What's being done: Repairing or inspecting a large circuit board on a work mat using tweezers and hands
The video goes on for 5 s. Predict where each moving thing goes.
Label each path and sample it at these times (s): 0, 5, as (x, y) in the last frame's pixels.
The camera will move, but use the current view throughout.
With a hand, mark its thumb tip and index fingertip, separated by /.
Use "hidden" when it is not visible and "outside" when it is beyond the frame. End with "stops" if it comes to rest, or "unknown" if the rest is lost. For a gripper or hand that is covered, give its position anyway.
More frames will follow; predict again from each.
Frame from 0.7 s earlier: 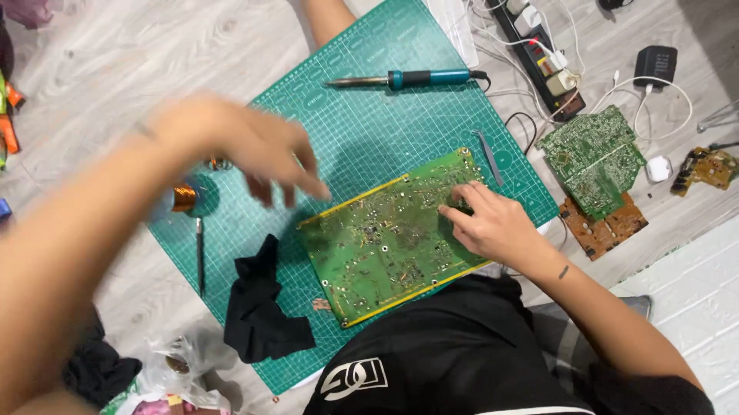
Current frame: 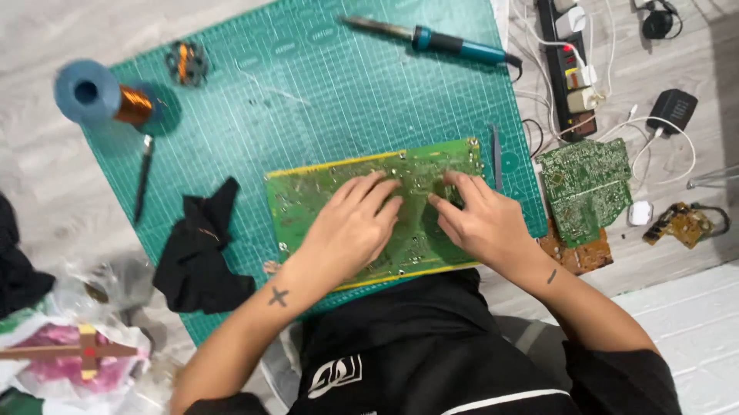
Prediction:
right hand: (444, 200)/(436, 197) (505, 174)/(491, 151)

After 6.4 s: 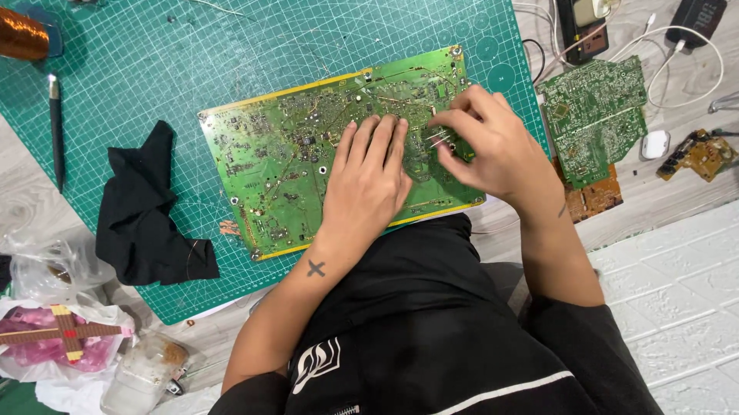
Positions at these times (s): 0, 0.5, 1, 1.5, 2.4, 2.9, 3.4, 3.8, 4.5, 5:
curved metal tweezers: (445, 136) (442, 149) (438, 146) (436, 142) (432, 143) (433, 144) (434, 144) (434, 144) (435, 144) (514, 315)
left hand: (399, 166)/(399, 117) (398, 164)/(405, 121) (386, 143)/(406, 110) (381, 107)/(378, 98) (394, 116)/(381, 121) (393, 122)/(382, 122) (391, 121)/(382, 127) (395, 107)/(385, 106) (399, 99)/(387, 95) (397, 101)/(385, 97)
right hand: (440, 142)/(434, 124) (432, 133)/(423, 127) (430, 132)/(423, 126) (438, 138)/(429, 122) (434, 141)/(425, 124) (435, 139)/(425, 123) (433, 138)/(423, 122) (431, 143)/(423, 121) (433, 143)/(422, 123) (464, 299)/(484, 292)

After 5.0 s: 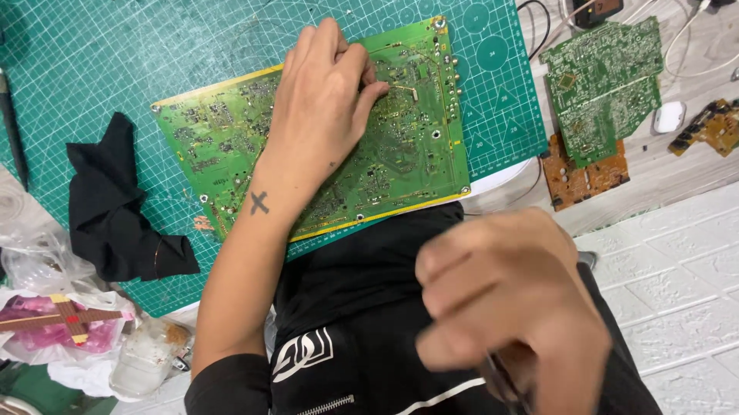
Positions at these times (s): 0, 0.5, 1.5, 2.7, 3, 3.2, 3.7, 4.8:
curved metal tweezers: (503, 380) (445, 244) (391, 117) (389, 118) (404, 115) (391, 120) stops
left hand: (378, 83)/(362, 81) (371, 83)/(355, 80) (367, 82)/(352, 77) (368, 85)/(352, 81) (367, 85)/(352, 80) (368, 85)/(351, 82) (366, 85)/(351, 80) (375, 120)/(362, 117)
right hand: (442, 370)/(469, 348) (455, 174)/(399, 146) (410, 118)/(389, 104) (398, 115)/(388, 109) (413, 112)/(410, 107) (401, 122)/(395, 112) (396, 118)/(391, 112) (400, 125)/(395, 113)

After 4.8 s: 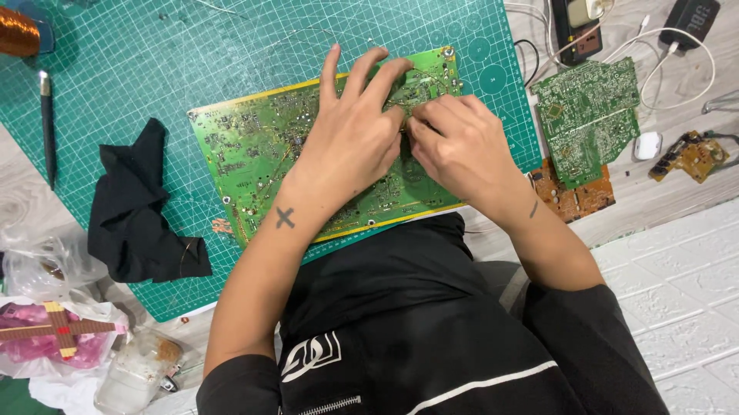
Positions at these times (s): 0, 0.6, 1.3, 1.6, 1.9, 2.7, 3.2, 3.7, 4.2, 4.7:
curved metal tweezers: (406, 130) (408, 131) (409, 133) (407, 134) (414, 117) (400, 132) (393, 132) (402, 131) (395, 134) (395, 135)
left hand: (395, 130)/(384, 127) (404, 125)/(394, 123) (404, 116)/(399, 121) (382, 114)/(387, 89) (378, 93)/(364, 94) (366, 82)/(363, 78) (366, 87)/(364, 76) (366, 90)/(364, 80) stops
right hand: (415, 135)/(412, 123) (413, 134)/(413, 125) (418, 138)/(413, 128) (416, 134)/(412, 126) (425, 123)/(413, 110) (409, 133)/(404, 127) (404, 129)/(401, 125) (407, 136)/(401, 127) stops

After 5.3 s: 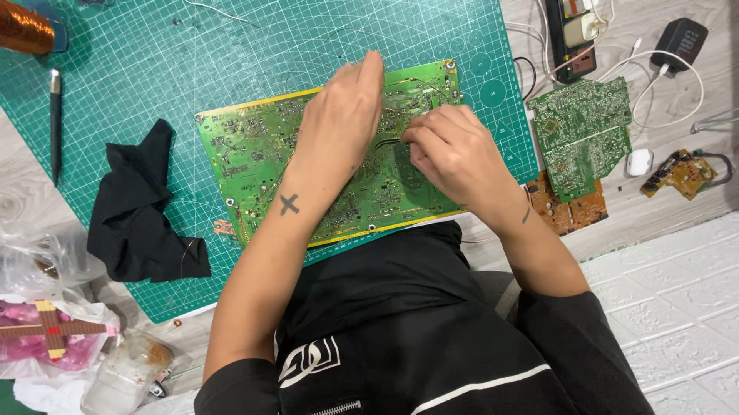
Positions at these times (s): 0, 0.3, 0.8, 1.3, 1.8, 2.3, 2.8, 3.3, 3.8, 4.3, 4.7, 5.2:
curved metal tweezers: (398, 141) (409, 139) (406, 142) (404, 140) (401, 138) (399, 136) (397, 134) (399, 136) (499, 111) (490, 104) (479, 88) (479, 88)
left hand: (373, 84)/(371, 79) (391, 122)/(397, 103) (395, 138)/(411, 120) (398, 125)/(414, 117) (397, 127)/(408, 99) (359, 84)/(364, 45) (340, 80)/(320, 77) (323, 28)/(299, 29) (319, 14)/(300, 28) (314, 14)/(297, 22) (314, 31)/(298, 39) (296, 71)/(285, 76)
right hand: (413, 144)/(408, 137) (415, 148)/(423, 145) (411, 135)/(427, 155) (407, 132)/(422, 149) (406, 140)/(412, 137) (409, 137)/(410, 133) (407, 138)/(408, 132) (407, 140)/(409, 133) (487, 106)/(485, 88) (483, 109)/(474, 92) (481, 375)/(511, 376) (414, 102)/(389, 104)

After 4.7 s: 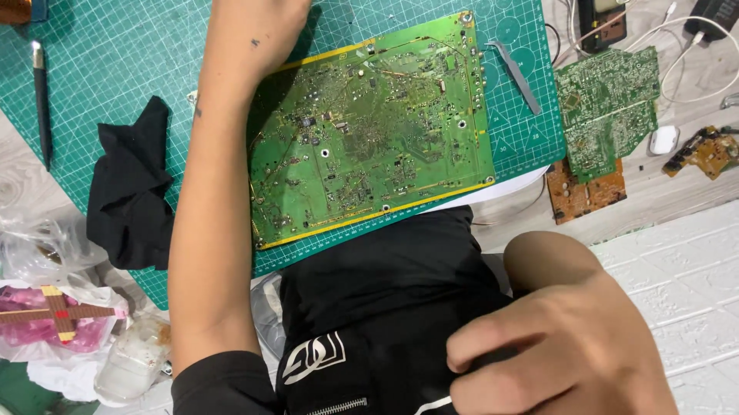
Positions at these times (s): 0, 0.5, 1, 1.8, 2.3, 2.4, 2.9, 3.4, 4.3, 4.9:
thin copper wire: hidden (275, 110) (254, 112) (258, 101) (257, 140) (260, 137) (136, 152) hidden hidden hidden
left hand: outside/(297, 0) (292, 37)/(280, 43) outside/(251, 0) (268, 48)/(225, 82) (214, 126)/(187, 147) (212, 133)/(187, 159) (194, 191)/(170, 216) (73, 391)/outside (323, 151)/(297, 114) (354, 108)/(358, 86)
right hand: (514, 401)/(546, 402) (435, 81)/(407, 82) (431, 84)/(403, 76) (429, 76)/(399, 75) (428, 82)/(400, 79) (429, 83)/(401, 78) (407, 94)/(401, 82) (408, 93)/(402, 84) (409, 88)/(403, 79) (413, 90)/(405, 79)

